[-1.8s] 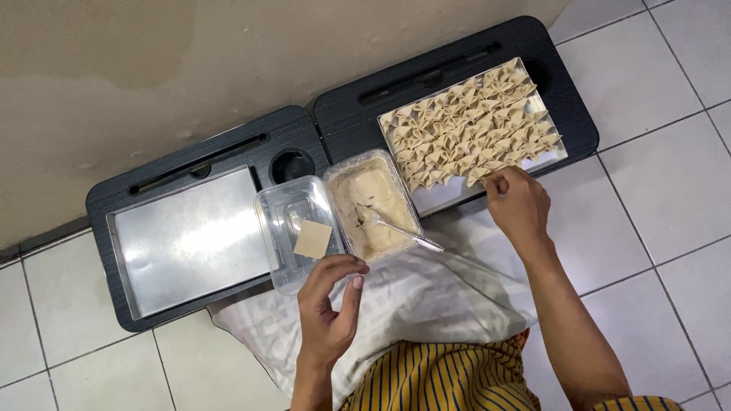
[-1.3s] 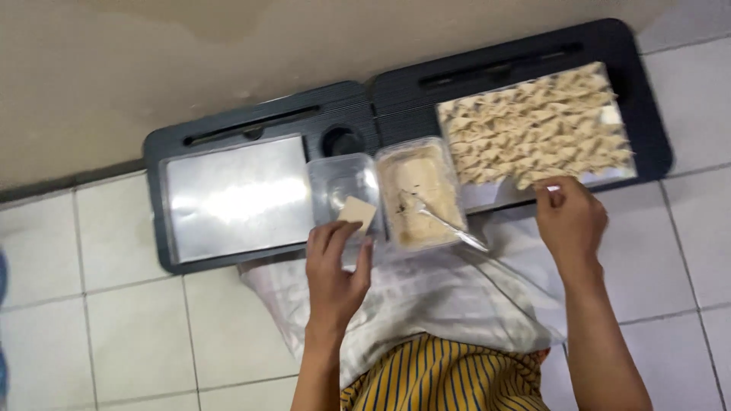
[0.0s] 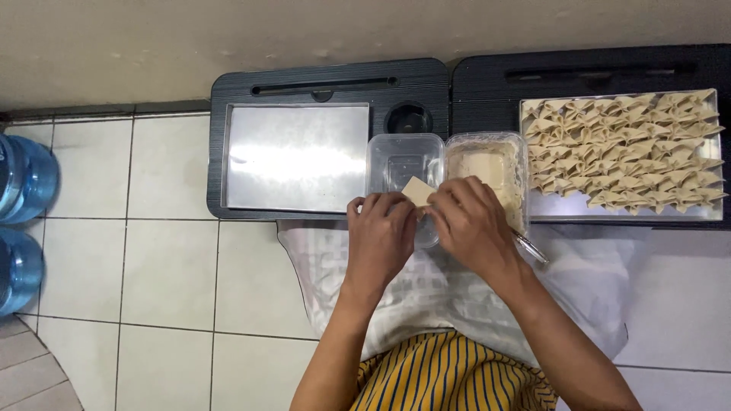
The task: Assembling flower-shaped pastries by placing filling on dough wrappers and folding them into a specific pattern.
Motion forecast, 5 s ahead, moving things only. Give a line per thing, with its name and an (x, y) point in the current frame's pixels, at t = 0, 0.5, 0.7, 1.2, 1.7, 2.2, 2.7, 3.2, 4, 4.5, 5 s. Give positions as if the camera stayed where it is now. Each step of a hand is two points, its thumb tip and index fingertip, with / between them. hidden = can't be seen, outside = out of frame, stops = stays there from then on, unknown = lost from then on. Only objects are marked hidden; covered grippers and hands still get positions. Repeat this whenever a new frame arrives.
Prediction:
square dough wrapper: (418, 192) (420, 193) (418, 195) (376, 179) (425, 208) (432, 208) (429, 209) (429, 209) (434, 206) (440, 207) (440, 203)
metal fork: (514, 234) (514, 234) (514, 234) (514, 234) (501, 219) (506, 201) (504, 197) (505, 194) (527, 188) (533, 182) (509, 207)
left hand: (416, 213)/(418, 209) (419, 214)/(420, 210) (410, 205)/(413, 204) (356, 181)/(363, 178) (406, 206)/(410, 189) (409, 205)/(418, 193) (410, 205)/(419, 194) (410, 205)/(420, 194) (421, 208)/(425, 193) (429, 210)/(432, 199) (423, 207)/(435, 198)
right hand: (429, 207)/(429, 200) (430, 217)/(425, 210) (428, 219)/(423, 212) (426, 221)/(422, 213) (520, 248)/(524, 218) (537, 217)/(527, 206) (527, 200)/(523, 205) (516, 194)/(523, 200) (550, 199)/(555, 198) (562, 193)/(564, 194) (544, 222)/(541, 216)

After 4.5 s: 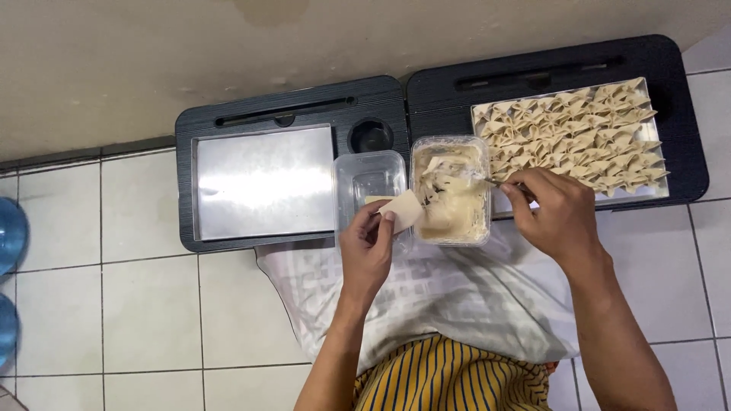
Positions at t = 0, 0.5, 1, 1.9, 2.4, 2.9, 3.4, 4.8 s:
square dough wrapper: (401, 211) (400, 208) (398, 215) (385, 208) stops
metal fork: (484, 178) (464, 203) (455, 210) (443, 218) (441, 220) (447, 213) stops
left hand: (391, 215)/(394, 204) (384, 213)/(395, 204) (381, 221)/(393, 211) (373, 220)/(385, 210) (373, 219)/(391, 220) (372, 226)/(392, 231) (367, 227)/(378, 211) (366, 222)/(389, 223)
right hand: (511, 185)/(513, 186) (498, 214)/(494, 208) (491, 216)/(484, 212) (488, 221)/(473, 215) (494, 226)/(465, 217) (502, 216)/(473, 209) (497, 214)/(476, 205) (497, 221)/(469, 203)

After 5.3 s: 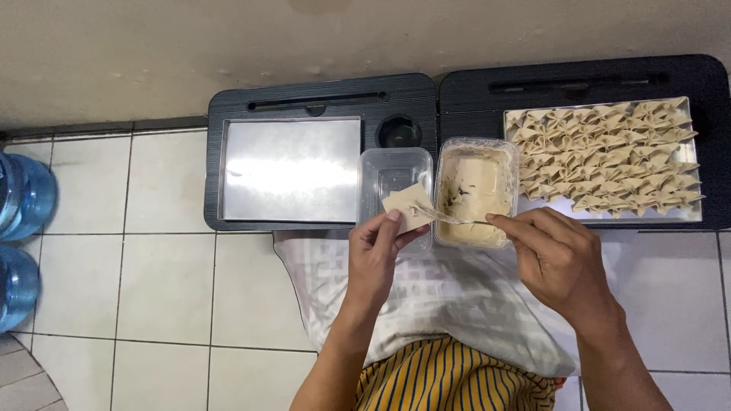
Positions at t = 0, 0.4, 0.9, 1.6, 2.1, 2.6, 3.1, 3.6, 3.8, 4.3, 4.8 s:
metal fork: (471, 221) (479, 207) (475, 211) (471, 219) (477, 220) (476, 208) (478, 210) (476, 223) (478, 220) (482, 212) (480, 213)
left hand: (395, 213)/(418, 218) (394, 217)/(415, 210) (398, 217)/(419, 215) (396, 215)/(409, 232) (391, 216)/(407, 231) (399, 222)/(418, 217) (396, 219)/(417, 217) (396, 213)/(406, 239) (392, 215)/(416, 219) (404, 230)/(407, 202) (401, 218)/(415, 207)
right hand: (522, 235)/(493, 218) (537, 222)/(505, 206) (532, 229)/(504, 211) (523, 234)/(501, 221) (533, 232)/(501, 219) (538, 226)/(513, 212) (542, 232)/(510, 211) (528, 237)/(501, 224) (540, 238)/(505, 223) (545, 231)/(516, 217) (547, 233)/(514, 216)

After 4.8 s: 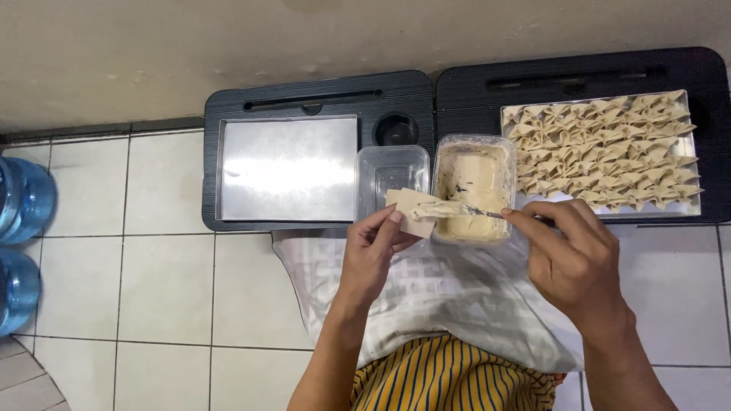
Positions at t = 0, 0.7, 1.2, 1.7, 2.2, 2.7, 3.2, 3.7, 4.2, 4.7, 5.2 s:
square dough wrapper: (416, 212) (412, 207) (407, 202) (410, 208) (412, 208) (412, 210) (400, 203) (401, 200) (401, 201) (396, 208) (404, 216)
metal fork: (477, 211) (472, 219) (478, 214) (480, 205) (480, 203) (479, 205) (476, 216) (479, 213) (479, 223) (510, 189) (486, 198)
left hand: (398, 217)/(412, 206) (400, 221)/(413, 207) (401, 221)/(411, 202) (399, 217)/(414, 212) (402, 217)/(425, 216) (390, 209)/(401, 241) (373, 206)/(403, 203) (376, 203)/(407, 208) (378, 203)/(406, 208) (368, 208)/(397, 213) (381, 214)/(404, 212)
right hand: (545, 231)/(511, 213) (537, 230)/(508, 217) (543, 231)/(508, 218) (555, 227)/(514, 210) (551, 231)/(515, 209) (545, 229)/(512, 208) (545, 229)/(512, 214) (542, 231)/(514, 213) (539, 244)/(510, 218) (553, 197)/(546, 204) (505, 193)/(511, 207)

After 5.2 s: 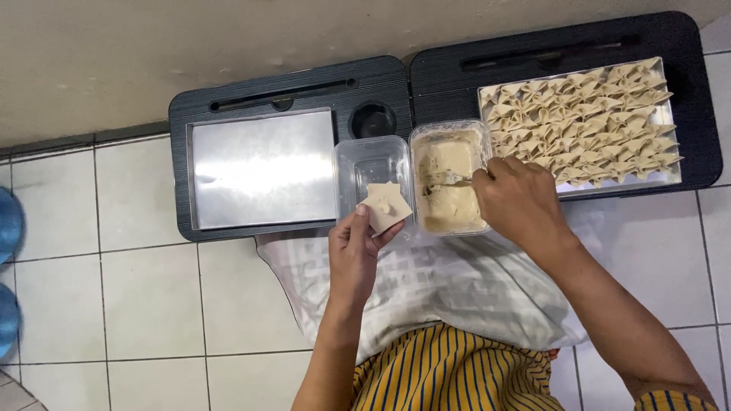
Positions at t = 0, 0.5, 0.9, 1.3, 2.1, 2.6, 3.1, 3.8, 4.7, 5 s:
metal fork: (465, 183) (472, 179) (479, 180) (492, 178) (463, 187) (470, 183) (477, 182) (470, 182) stops
right hand: (483, 176)/(490, 189) (485, 176)/(496, 181) (496, 182)/(505, 180) (520, 178)/(529, 181) (484, 184)/(486, 193) (483, 184)/(498, 189) (499, 182)/(505, 189) (484, 181)/(493, 188) (489, 176)/(492, 185) (486, 181)/(492, 189)

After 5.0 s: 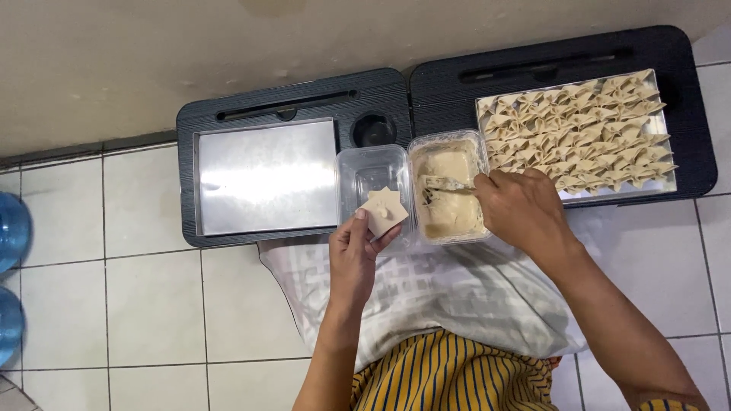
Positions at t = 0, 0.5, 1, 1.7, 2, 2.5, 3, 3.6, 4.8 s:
metal fork: (467, 188) (475, 185) (478, 184) (465, 183) (467, 183) (461, 187) (462, 184) (462, 185) (484, 174)
right hand: (484, 187)/(490, 195) (492, 191)/(499, 194) (501, 188)/(497, 190) (486, 186)/(488, 194) (487, 186)/(489, 195) (482, 187)/(480, 193) (483, 185)/(483, 193) (484, 195)/(483, 197) (509, 181)/(504, 186)

